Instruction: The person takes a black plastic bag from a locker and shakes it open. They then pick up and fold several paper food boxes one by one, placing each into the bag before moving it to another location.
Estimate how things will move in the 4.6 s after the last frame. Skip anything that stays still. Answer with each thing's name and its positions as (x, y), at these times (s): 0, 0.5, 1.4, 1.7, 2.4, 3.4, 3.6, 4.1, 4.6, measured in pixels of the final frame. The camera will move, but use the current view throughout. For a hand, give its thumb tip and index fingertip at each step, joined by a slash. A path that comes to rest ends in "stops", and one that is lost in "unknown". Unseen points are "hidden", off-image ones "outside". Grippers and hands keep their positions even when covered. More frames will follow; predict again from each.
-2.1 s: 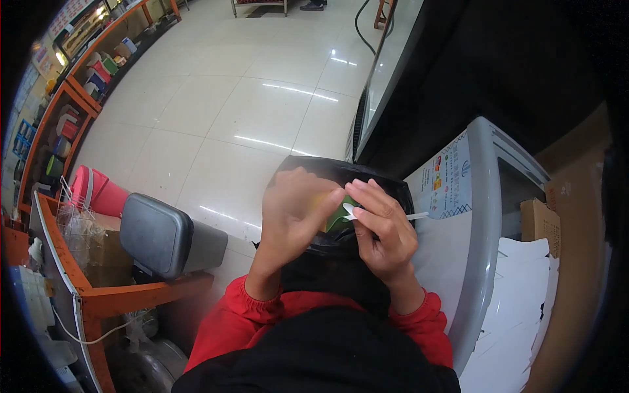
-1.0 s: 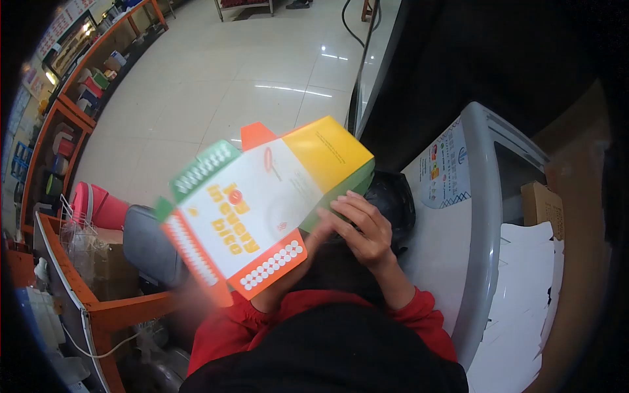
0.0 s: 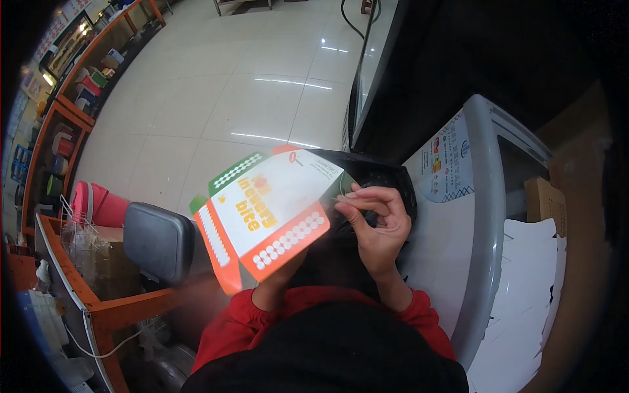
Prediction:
printed paper food box: (273, 211) (252, 183) (312, 165) (312, 178) (305, 173) (350, 187) (355, 179) (345, 184) (348, 201)
left hand: (306, 218)/(298, 204) (312, 218)/(308, 202) (290, 217)/(286, 192) (289, 215)/(287, 187) (286, 205)/(284, 180) (321, 168)/(319, 165) (324, 172)/(322, 179) (341, 203)/(334, 203) (323, 196)/(314, 208)
right hand: (341, 206)/(356, 195) (329, 224)/(371, 193) (393, 181)/(381, 173) (392, 190)/(396, 184) (359, 234)/(369, 229) (363, 199)/(372, 191) (352, 210)/(355, 207) (356, 214)/(363, 209) (333, 226)/(330, 218)

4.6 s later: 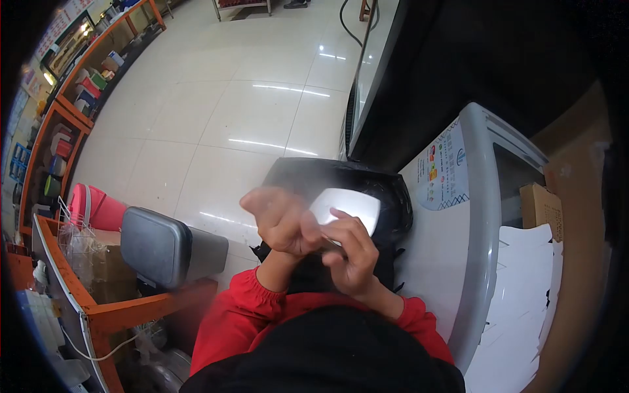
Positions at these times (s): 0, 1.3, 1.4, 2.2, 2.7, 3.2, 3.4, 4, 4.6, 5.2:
printed paper food box: (344, 210) (344, 223) (340, 215) (341, 206) (337, 174) (329, 189) stops
printed paper food box: (517, 300) (517, 300) (517, 300) (517, 300) (517, 300) (517, 300) (517, 300) (517, 300) (524, 314) hidden
black plastic bag: (339, 182) (339, 182) (339, 182) (339, 182) (338, 206) (340, 204) (349, 203) (356, 184) stops
left hand: (319, 206)/(310, 217) (352, 215)/(348, 208) (349, 216)/(344, 209) (338, 192)/(332, 179) (329, 241)/(327, 238) (330, 221)/(330, 213) (335, 191)/(337, 184) (364, 211)/(367, 205) (348, 208)/(350, 203) (357, 210)/(361, 198)
right hand: (330, 234)/(326, 226) (373, 215)/(379, 211) (371, 217)/(375, 212) (349, 187)/(345, 169) (349, 174)/(339, 170) (331, 221)/(329, 215) (415, 204)/(416, 196) (501, 267)/(520, 261) (503, 285)/(528, 278) unknown

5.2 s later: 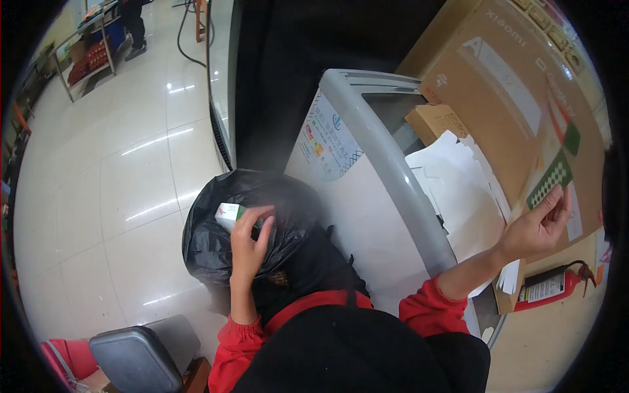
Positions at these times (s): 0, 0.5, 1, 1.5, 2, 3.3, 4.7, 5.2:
printed paper food box: (550, 162) (211, 282) (260, 234) (332, 230) (300, 248) (287, 277) (260, 226) (224, 212)
left hand: (272, 221)/(269, 209) (172, 229)/(157, 223) (213, 218)/(216, 232) (249, 235)/(241, 254) (282, 238)/(276, 243) (266, 256)/(253, 266) (268, 228)/(261, 215) (253, 224)/(243, 214)
right hand: (548, 184)/(554, 179) (235, 231)/(235, 217) (267, 240)/(273, 237) (286, 255)/(289, 249) (299, 247)/(305, 240) (277, 270)/(268, 262) (287, 213)/(289, 207) (260, 222)/(254, 201)

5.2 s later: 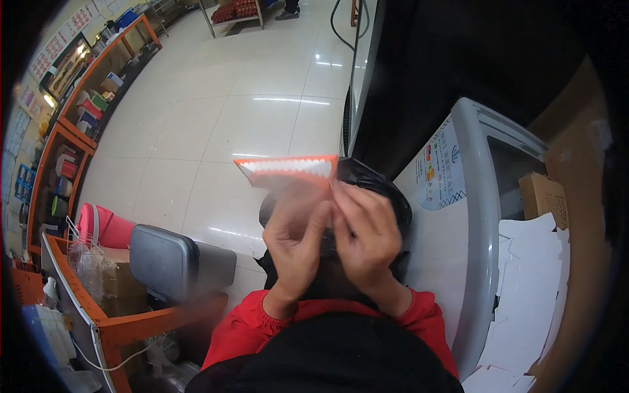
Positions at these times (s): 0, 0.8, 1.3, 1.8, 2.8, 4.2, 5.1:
printed paper food box: (300, 182) (362, 190) (299, 180) (310, 205) (301, 183) (277, 213) (287, 216)
left hand: (324, 205)/(320, 193) (340, 228)/(338, 207) (266, 185)/(260, 163) (294, 203)/(297, 193) (306, 211)/(307, 191) (312, 221)/(306, 206) (304, 209)/(315, 212)
right hand: (332, 207)/(334, 186) (404, 148)/(410, 127) (348, 217)/(345, 204) (352, 225)/(356, 222) (359, 221)/(363, 217) (335, 213)/(338, 214) (314, 243)/(303, 225)

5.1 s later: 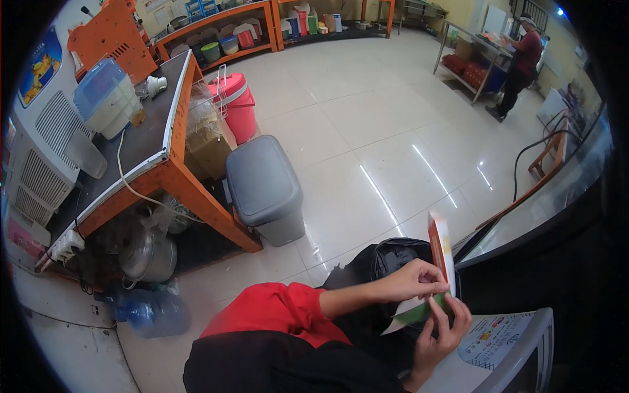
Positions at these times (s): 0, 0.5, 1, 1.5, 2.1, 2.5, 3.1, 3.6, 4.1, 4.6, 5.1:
printed paper food box: (432, 280) (439, 298) (431, 302) (417, 315) (418, 283) (405, 295) (407, 256) (441, 272) (413, 286) (427, 285) hidden
black plastic bag: (393, 260) (393, 260) (393, 260) (393, 260) (393, 260) (393, 260) (393, 260) (393, 260) (424, 287) (422, 287) (420, 293)
left hand: (446, 287)/(444, 294) (433, 291)/(430, 279) (442, 286)/(431, 287) (438, 301)/(443, 284) (441, 269)/(440, 259) (439, 293)/(445, 284) (437, 280)/(442, 272) (426, 306)/(438, 302) (422, 241)/(428, 233) (421, 258)/(431, 237) (406, 266)/(410, 241)
right hand: (430, 313)/(438, 296) (444, 298)/(452, 297) (429, 305)/(436, 300) (461, 299)/(461, 295) (435, 291)/(445, 283) (463, 289)/(461, 289) (429, 288)/(441, 279) (427, 299)/(433, 291) (405, 299)/(403, 299) (437, 305)/(448, 302) (457, 323)/(472, 324)

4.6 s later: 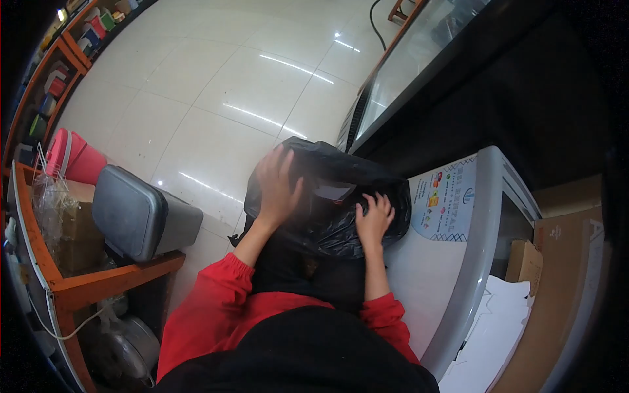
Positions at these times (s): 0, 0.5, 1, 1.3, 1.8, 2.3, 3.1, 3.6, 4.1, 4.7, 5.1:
printed paper food box: hidden outside outside outside outside outside outside hidden (379, 348) (393, 293) (392, 260)
black plastic bag: (324, 201) (331, 206) (334, 205) (330, 204) (341, 216) (330, 209) stops
left hand: (298, 179)/(290, 154) (293, 192)/(278, 165) (296, 188)/(292, 164) (317, 186)/(319, 171) (349, 193)/(356, 174) (409, 304)/(425, 295) (405, 290)/(416, 282) (407, 292)/(424, 276) (369, 232)/(290, 28) (372, 202)/(362, 188) (351, 167)/(343, 173)
right hand: (357, 205)/(367, 194) (391, 212)/(410, 204) (401, 195)/(409, 192) (377, 213)/(398, 196) (419, 284)/(428, 272) outside outside unknown

